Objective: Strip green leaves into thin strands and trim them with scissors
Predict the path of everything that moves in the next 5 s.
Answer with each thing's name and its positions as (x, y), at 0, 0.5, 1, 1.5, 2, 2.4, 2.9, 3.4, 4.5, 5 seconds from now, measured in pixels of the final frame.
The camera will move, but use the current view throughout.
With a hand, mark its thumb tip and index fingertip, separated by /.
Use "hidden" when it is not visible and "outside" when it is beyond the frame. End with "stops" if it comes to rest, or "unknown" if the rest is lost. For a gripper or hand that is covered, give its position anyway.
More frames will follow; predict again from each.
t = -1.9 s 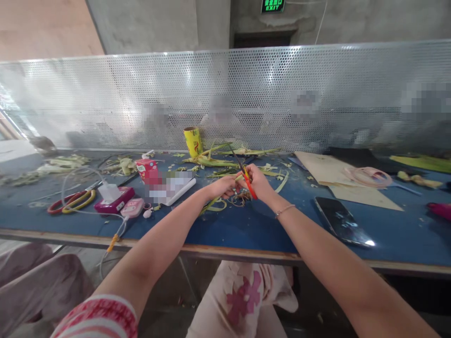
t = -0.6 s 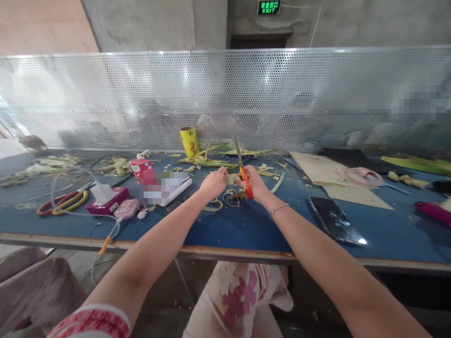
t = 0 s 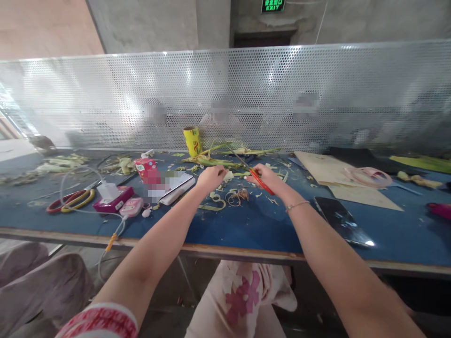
scissors with red and yellow handles: (255, 176) (271, 184) (268, 184) (267, 186) stops
left hand: (227, 170)/(224, 176) (221, 169)/(221, 171) (222, 177)/(225, 174) (226, 183)/(229, 175) stops
right hand: (243, 180)/(253, 175) (263, 190)/(263, 182) (260, 192)/(262, 185) (260, 194)/(261, 187) (259, 196)/(264, 189) (258, 196)/(265, 189) (259, 195)/(268, 186) (258, 195)/(268, 186) (260, 194)/(263, 189) (260, 196)/(264, 190)

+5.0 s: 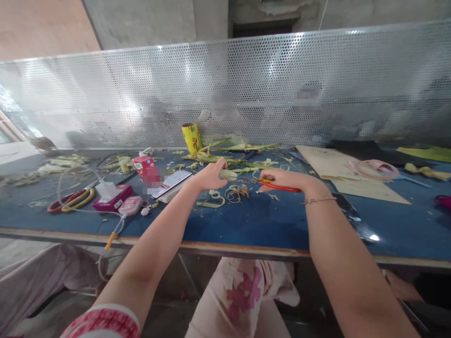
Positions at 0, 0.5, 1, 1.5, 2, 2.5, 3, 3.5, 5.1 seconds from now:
long green leaf with pale base: (225, 175) (225, 174) (226, 174) (224, 173) (222, 171) (225, 173) (226, 174) (226, 174) (185, 144)
left hand: (224, 180)/(226, 170) (225, 180)/(227, 170) (225, 180)/(227, 170) (223, 178)/(225, 169) (223, 177)/(222, 166) (226, 178)/(226, 168) (227, 180)/(227, 170) (227, 179)/(227, 170) (191, 140)/(189, 135)
right hand: (260, 192)/(264, 185) (259, 192)/(264, 186) (259, 190)/(268, 184) (260, 190)/(270, 182) (263, 190)/(265, 186) (260, 190)/(266, 186) (260, 191)/(266, 187) (260, 192)/(264, 186) (264, 183)/(274, 178)

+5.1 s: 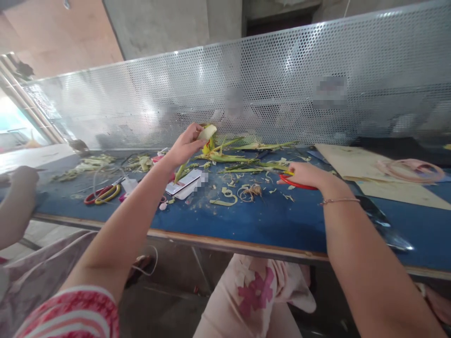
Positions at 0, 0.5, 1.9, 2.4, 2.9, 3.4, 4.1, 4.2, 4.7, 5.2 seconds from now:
scissors with red and yellow handles: (289, 180) (283, 189) (297, 188) stops
long green leaf with pale base: (199, 143) (132, 113) (149, 105) (167, 121) (205, 148) (230, 175) (241, 191) (243, 191) (258, 199) (265, 186)
left hand: (206, 139)/(203, 135) (99, 88)/(107, 84) (107, 71)/(123, 75) (138, 99)/(143, 99) (198, 123)/(198, 129) (245, 170)/(240, 171) (244, 166)/(241, 169) (245, 167)/(242, 170) (246, 168)/(241, 172) (240, 163)/(237, 169)
right hand: (278, 182)/(290, 176) (283, 191)/(289, 187) (193, 203)/(194, 167) (252, 143)/(233, 144) (262, 168)/(249, 167) (245, 166)/(247, 169) (246, 167)/(250, 168) (246, 167)/(249, 169) (246, 169)/(247, 176) (253, 161)/(252, 166)

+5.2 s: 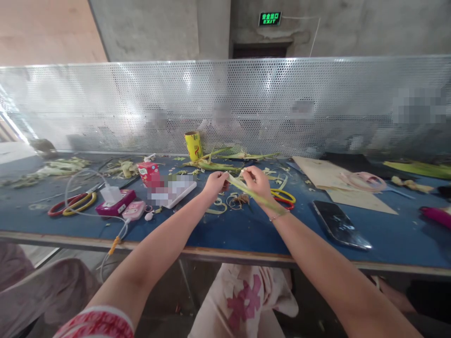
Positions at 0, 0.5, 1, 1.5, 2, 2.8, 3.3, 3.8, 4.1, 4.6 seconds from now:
long green leaf with pale base: (254, 195) (250, 204) (252, 204) (254, 208) (255, 208) (255, 206) (254, 199) (249, 195) (247, 191) (246, 196)
left hand: (230, 173)/(227, 179) (237, 175)/(232, 179) (238, 175)/(233, 179) (240, 177)/(236, 180) (238, 177)/(236, 179) (240, 174)/(236, 179) (235, 171)/(233, 178) (236, 173)/(235, 177) (236, 175)/(236, 179) (230, 173)/(229, 177)
right hand: (243, 171)/(242, 176) (239, 176)/(238, 176) (236, 180)/(241, 185) (240, 177)/(245, 184) (240, 177)/(241, 184) (240, 178)/(246, 185) (240, 180)/(241, 186) (238, 178)/(243, 184) (237, 178)/(242, 184) (238, 180)/(237, 185)

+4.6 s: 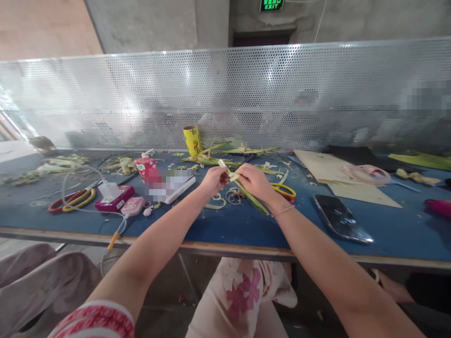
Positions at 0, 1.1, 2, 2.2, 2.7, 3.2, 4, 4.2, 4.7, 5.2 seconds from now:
long green leaf with pale base: (245, 191) (236, 191) (237, 187) (237, 183) (242, 193) (242, 195) (246, 202) (246, 202) (239, 203) (240, 198)
left hand: (229, 167)/(228, 172) (236, 172)/(233, 176) (230, 169)/(229, 173) (226, 167)/(225, 170) (243, 176)/(237, 175) (235, 173)/(234, 178) stops

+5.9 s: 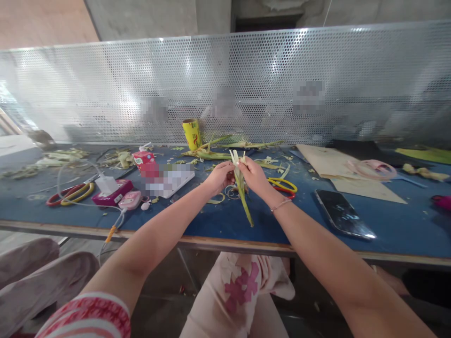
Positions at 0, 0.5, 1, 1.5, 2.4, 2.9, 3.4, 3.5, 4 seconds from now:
long green leaf with pale base: (241, 190) (243, 190) (243, 190) (237, 189) (242, 177) (242, 175) (238, 176) stops

